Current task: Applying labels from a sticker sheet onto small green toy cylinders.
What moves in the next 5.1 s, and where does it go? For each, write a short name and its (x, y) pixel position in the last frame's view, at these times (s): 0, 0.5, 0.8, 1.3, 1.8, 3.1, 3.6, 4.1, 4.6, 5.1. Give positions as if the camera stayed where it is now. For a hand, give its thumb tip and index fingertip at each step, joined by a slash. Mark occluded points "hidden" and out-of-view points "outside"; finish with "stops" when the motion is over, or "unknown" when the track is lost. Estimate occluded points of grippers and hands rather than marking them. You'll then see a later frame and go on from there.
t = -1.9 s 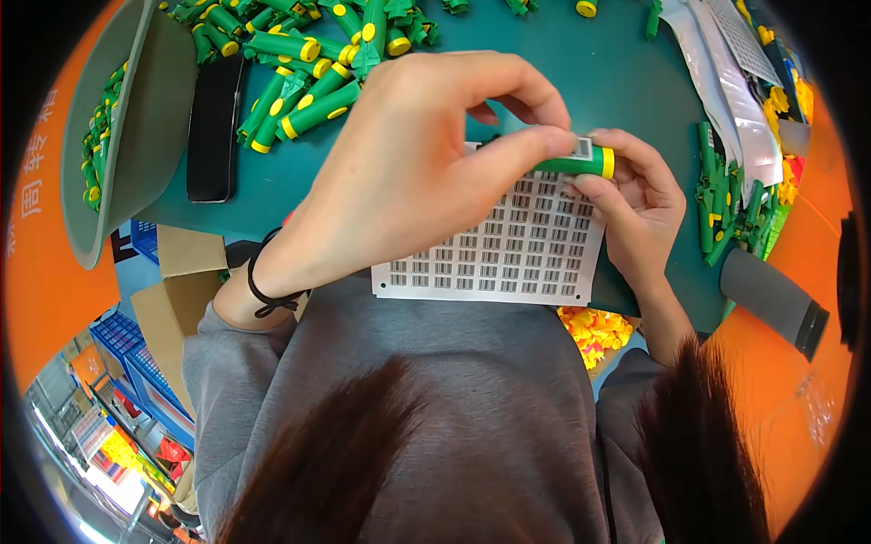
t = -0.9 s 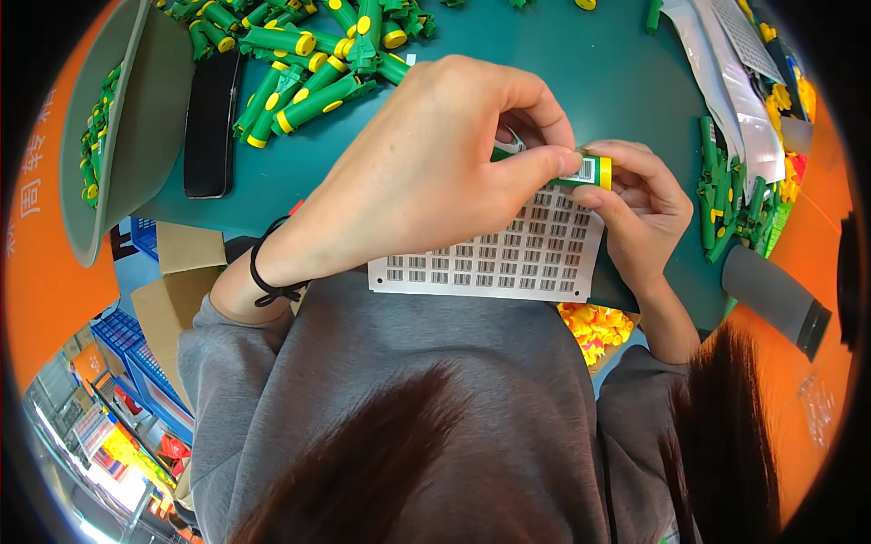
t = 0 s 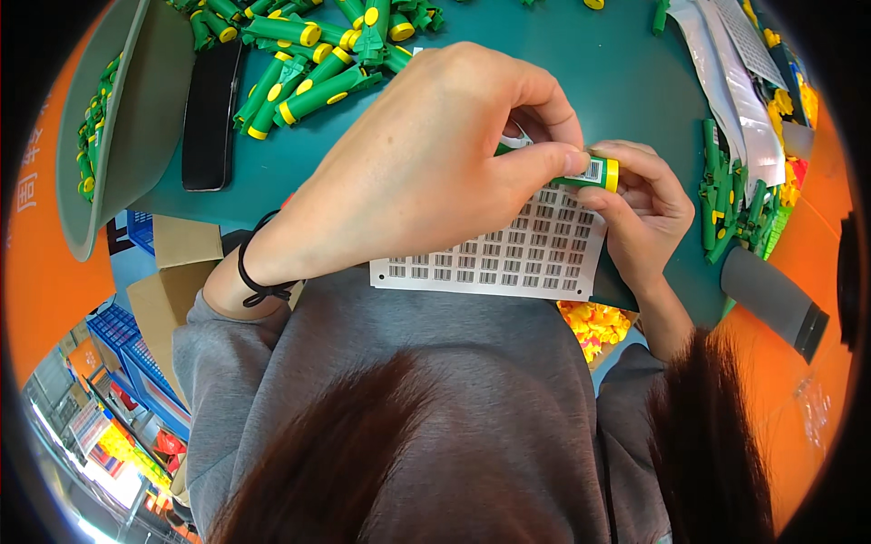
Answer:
barcode sticker sheet: (493, 242) (493, 242) (493, 242) (493, 242) (482, 216) (495, 224) (495, 224) (495, 224) (489, 215) (492, 227)
green toy cylinder with yellow cap: (566, 170) (566, 174) (581, 176) outside hidden hidden hidden hidden hidden hidden
green toy cylinder with yellow cap: hidden hidden hidden outside (556, 7) (581, 154) (563, 172) (65, 131) hidden hidden
green toy cylinder with yellow cap: outside outside outside outside outside outside outside outside (634, 55) (594, 119)
small barcode label: hidden hidden hidden hidden (511, 145) (608, 162) hidden hidden hidden hidden
small barcode label: hidden hidden hidden hidden hidden hidden hidden (546, 152) (538, 144) (552, 108)
left hand: (557, 158)/(548, 146) (555, 163)/(547, 151) (585, 152)/(569, 157) (190, 38)/(236, 29) (494, 150)/(490, 134) (584, 156)/(573, 133) (584, 188)/(571, 162) (95, 71)/(90, 64) (525, 150)/(531, 137) (538, 104)/(540, 84)
right hand: (574, 197)/(595, 145) (573, 200)/(594, 151) (572, 206)/(598, 152) (573, 76)/(569, 36) outside (589, 184)/(604, 130) (577, 202)/(590, 164) outside/(624, 11) (648, 81)/(638, 47) (607, 150)/(616, 100)

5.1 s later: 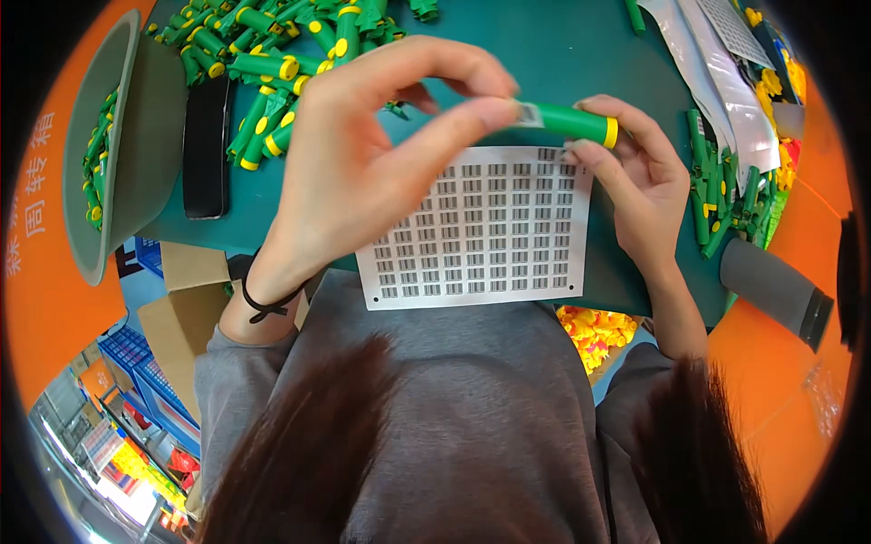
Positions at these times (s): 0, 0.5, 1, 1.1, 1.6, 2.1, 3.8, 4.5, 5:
green toy cylinder with yellow cap: (561, 122) (531, 150) (527, 161) (508, 164) hidden hidden hidden hidden hidden
green toy cylinder with yellow cap: hidden hidden hidden outside outside (590, 40) (548, 159) (562, 159) (106, 130)
small barcode label: (528, 116) (574, 151) (544, 174) (539, 178) hidden hidden hidden hidden hidden
small barcode label: hidden hidden hidden hidden (552, 161) (538, 144) (578, 157) (583, 157) (103, 142)
left hand: (493, 116)/(495, 96) (538, 150)/(530, 128) (562, 163)/(539, 161) (534, 141)/(527, 155) (146, 98)/(118, 96) (524, 162)/(523, 138) (548, 154)/(540, 136) (559, 156)/(541, 122) (83, 151)/(112, 120)
right hand: (579, 152)/(584, 100) (558, 184)/(568, 124) (555, 188)/(561, 142) (553, 171)/(557, 122) outside (612, 61)/(596, 29) (561, 179)/(567, 122) (561, 188)/(565, 136) (538, 20)/outside

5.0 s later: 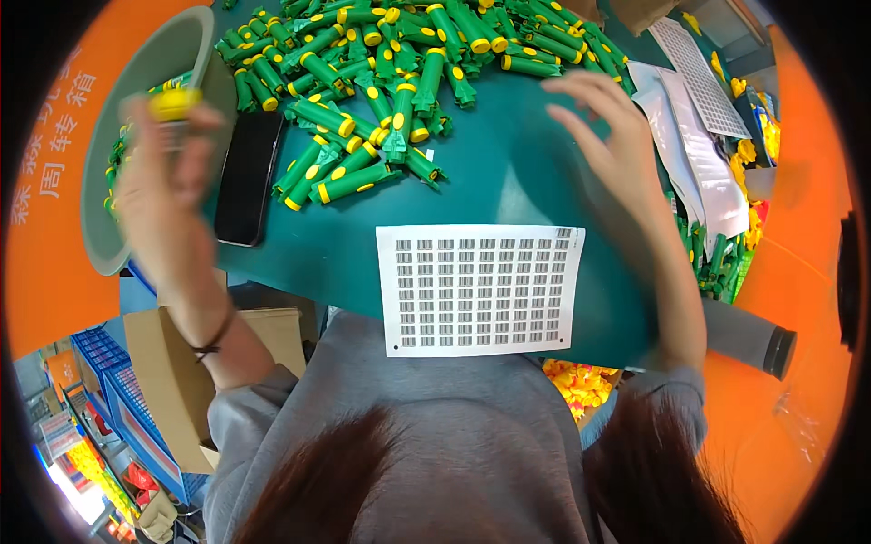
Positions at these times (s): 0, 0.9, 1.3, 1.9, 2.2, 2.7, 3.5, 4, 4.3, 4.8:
barcode sticker sheet: (479, 290) (480, 295) (504, 287) (504, 287) (504, 287) (504, 287) (481, 287) (468, 301) (478, 297) (480, 270)
green toy cylinder with yellow cap: (531, 65) (598, 174) (591, 189) (553, 226) (556, 229) (558, 235) hidden hidden hidden hidden
small barcode label: (563, 233) (561, 224) (568, 193) (583, 231) (582, 234) (576, 232) hidden hidden hidden hidden
left hand: (154, 133)/(185, 116) (547, 228)/(549, 222) (539, 193)/(542, 179) (571, 218)/(565, 199) (576, 230)/(578, 202) (578, 217)/(554, 233) (278, 215)/(265, 185) (395, 273)/(400, 237) (393, 259)/(401, 221) (420, 218)/(411, 208)
right hand: (554, 117)/(549, 84) (614, 199)/(619, 162) (609, 212)/(608, 175) (578, 243)/(592, 201) (576, 247)/(590, 203) (575, 251)/(588, 208) (581, 252)/(590, 219) (577, 272)/(584, 237) (586, 271)/(590, 243) (575, 232)/(581, 206)

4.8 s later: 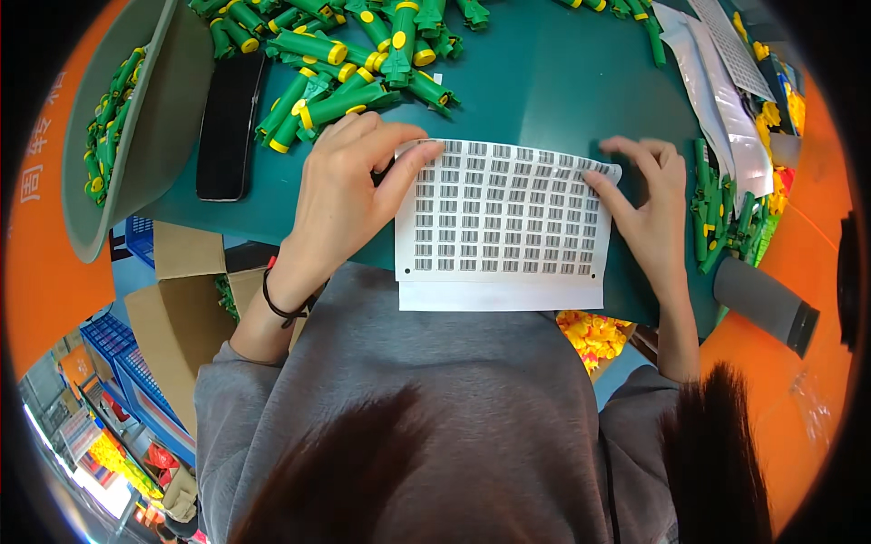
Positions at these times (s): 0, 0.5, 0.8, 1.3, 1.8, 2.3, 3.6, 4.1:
barcode sticker sheet: (504, 211) (491, 202) (490, 200) (486, 202) (476, 201) (476, 203) (494, 207) (504, 207)
left hand: (430, 153)/(419, 142) (451, 171)/(457, 131) (457, 168)/(470, 126) (451, 171)/(473, 132) (434, 165)/(430, 130) (423, 165)/(417, 134) stops
right hand: (603, 175)/(610, 147) (542, 168)/(537, 140) (528, 167)/(518, 131) (519, 166)/(504, 126) (518, 168)/(507, 137) (539, 167)/(535, 131) (581, 179)/(580, 156) (593, 174)/(598, 148)

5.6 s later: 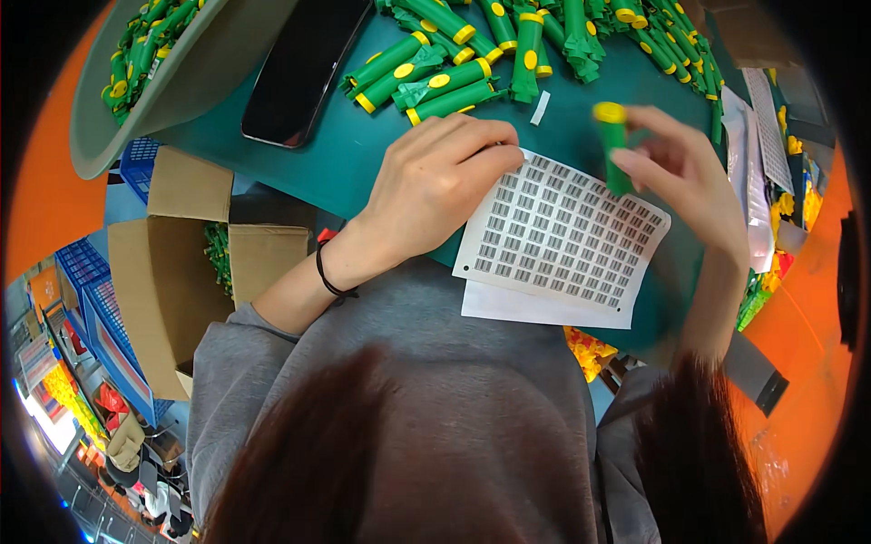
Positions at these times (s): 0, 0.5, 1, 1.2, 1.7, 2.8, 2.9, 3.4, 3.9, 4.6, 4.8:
barcode sticker sheet: (561, 231) (577, 273) (577, 273) (577, 273) (577, 273) (556, 240) (548, 238) (557, 265) stops
green toy cylinder with yellow cap: (615, 147) (596, 204) (604, 220) (603, 220) (605, 219) hidden hidden hidden hidden hidden hidden
green toy cylinder with yellow cap: (527, 57) (527, 57) (527, 57) (527, 57) (527, 57) (592, 96) (618, 149) (601, 203) (608, 213) (611, 214) (600, 225)
small barcode label: (524, 156) (542, 152) (636, 236) (633, 235) (632, 233) hidden hidden hidden hidden hidden hidden
small barcode label: hidden hidden hidden hidden hidden (545, 167) (544, 168) (570, 161) (636, 226) (636, 228) hidden
left hand: (501, 171)/(509, 158) (524, 149)/(525, 136) (619, 228)/(620, 216) (617, 225)/(621, 211) (613, 226)/(615, 206) (531, 181)/(543, 160) (528, 178)/(539, 163) (555, 161)/(558, 148) (618, 218)/(615, 198) (622, 220)/(618, 204) (628, 255)/(607, 235)
right hand: (611, 163)/(608, 121) (600, 233)/(607, 195) (601, 242)/(620, 202) (601, 240)/(620, 200) (602, 243)/(618, 202) (599, 121)/(597, 77) (625, 174)/(621, 135) (613, 235)/(631, 198) (616, 246)/(642, 207) (619, 246)/(645, 206) (608, 254)/(629, 216)

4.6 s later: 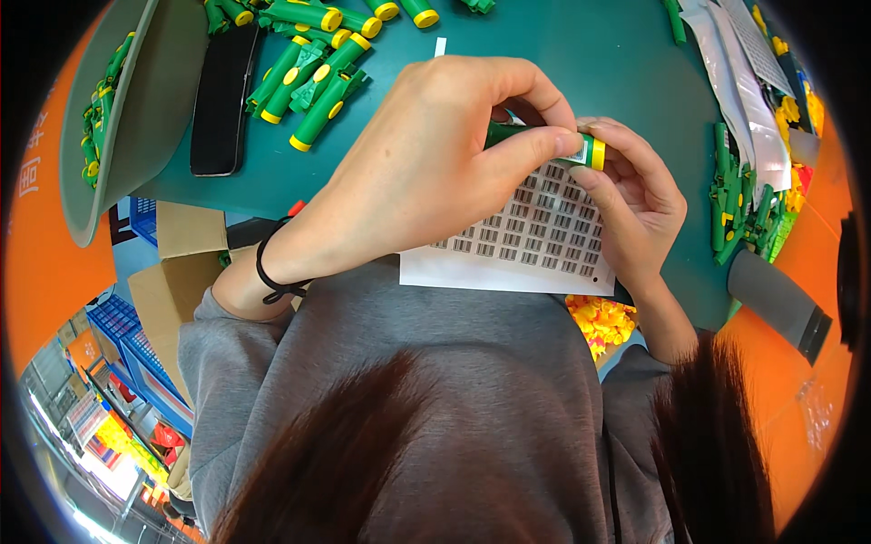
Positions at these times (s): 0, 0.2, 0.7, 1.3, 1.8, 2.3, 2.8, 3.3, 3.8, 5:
barcode sticker sheet: (514, 218) (514, 218) (514, 218) (504, 199) (509, 211) (509, 211) (509, 211) (509, 211) (507, 194) (527, 220)
green toy cylinder with yellow cap: (547, 144) (533, 160) hidden hidden hidden hidden hidden hidden hidden hidden
green toy cylinder with yellow cap: (327, 110) (327, 110) (328, 118) (597, 113) (564, 142) (561, 149) (559, 149) (71, 107) hidden hidden
green toy cylinder with yellow cap: hidden hidden hidden hidden hidden hidden hidden outside outside (568, 144)
small barcode label: hidden hidden hidden (485, 130) (536, 115) (593, 161) (238, 42) hidden hidden hidden
small barcode label: hidden hidden hidden hidden hidden hidden hidden hidden (509, 128) (602, 154)
left hand: (555, 146)/(548, 129) (567, 185)/(548, 170) unknown
right hand: (573, 180)/(587, 124) (562, 193)/(568, 140) (350, 124)/(313, 130) (616, 142)/(619, 95) (586, 169)/(601, 120) (576, 185)/(593, 132) (580, 190)/(594, 137) outside (555, 32)/outside (584, 174)/(600, 123)

